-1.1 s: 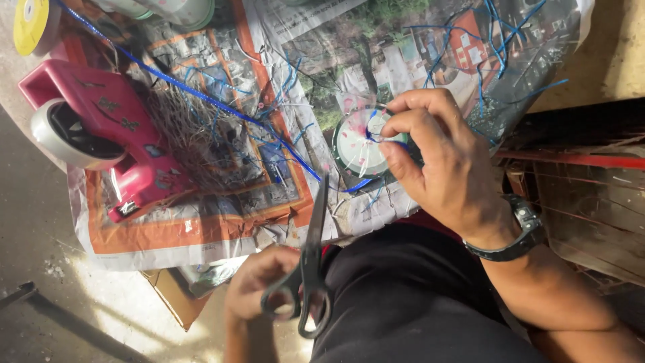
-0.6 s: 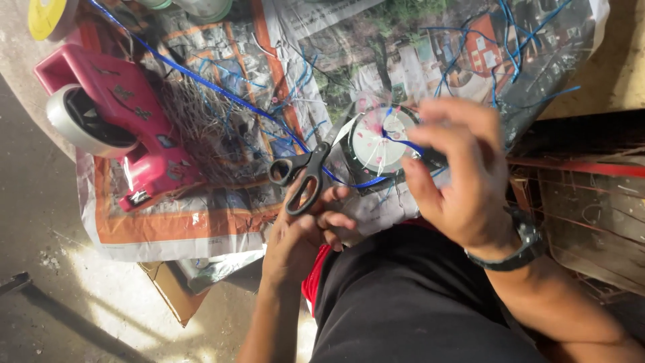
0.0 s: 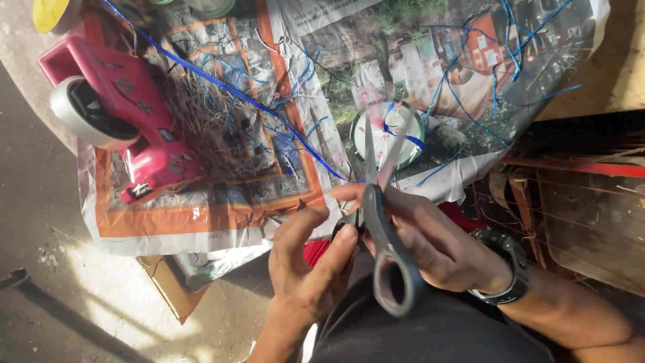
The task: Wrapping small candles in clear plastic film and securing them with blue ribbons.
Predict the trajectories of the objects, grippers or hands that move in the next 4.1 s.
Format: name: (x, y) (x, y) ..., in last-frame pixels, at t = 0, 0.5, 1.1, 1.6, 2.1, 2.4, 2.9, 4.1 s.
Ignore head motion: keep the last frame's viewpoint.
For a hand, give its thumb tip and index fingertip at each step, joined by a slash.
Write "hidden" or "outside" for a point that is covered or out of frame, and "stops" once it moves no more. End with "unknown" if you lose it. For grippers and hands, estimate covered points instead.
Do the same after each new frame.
black-handled scissors: (374, 205) (360, 237) (378, 228) (398, 218) (401, 207) (412, 179) (418, 174) (331, 125)
long blue ribbon: (281, 118) (281, 118) (281, 118) (285, 122) (275, 118) (274, 117) (277, 118) (259, 103)
left hand: (353, 244)/(351, 234) (360, 258)/(344, 214) (395, 283)/(385, 235) (404, 274)/(410, 224) (405, 262)/(414, 216) (416, 239)/(423, 201) (421, 231)/(428, 191) (302, 169)/(311, 124)
right hand: (405, 235)/(334, 190) (372, 259)/(354, 206) (399, 176)/(414, 137) (434, 141)/(430, 140) (439, 143)/(444, 143) (438, 144)/(443, 144) (435, 146)/(441, 149) (371, 112)/(375, 105)

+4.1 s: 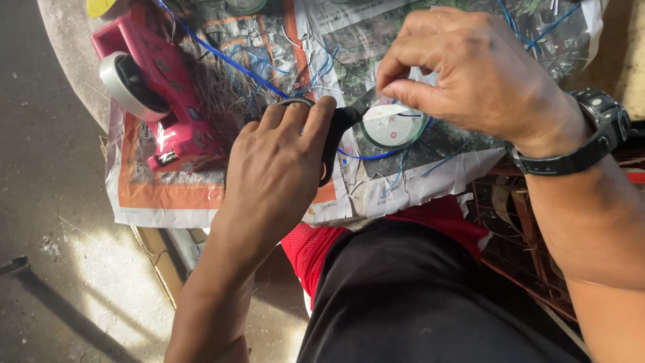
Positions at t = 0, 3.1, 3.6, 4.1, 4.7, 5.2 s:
black-handled scissors: (341, 121) (327, 152) stops
small white candle in clear film: (393, 121) (201, 237) (191, 237) hidden hidden hidden
long blue ribbon: (277, 92) (299, 137) stops
left hand: (315, 138)/(326, 98) (204, 232)/(203, 249) (235, 237)/(215, 239) (241, 244)/(228, 244) (165, 246)/(151, 238) (179, 245)/(174, 229)

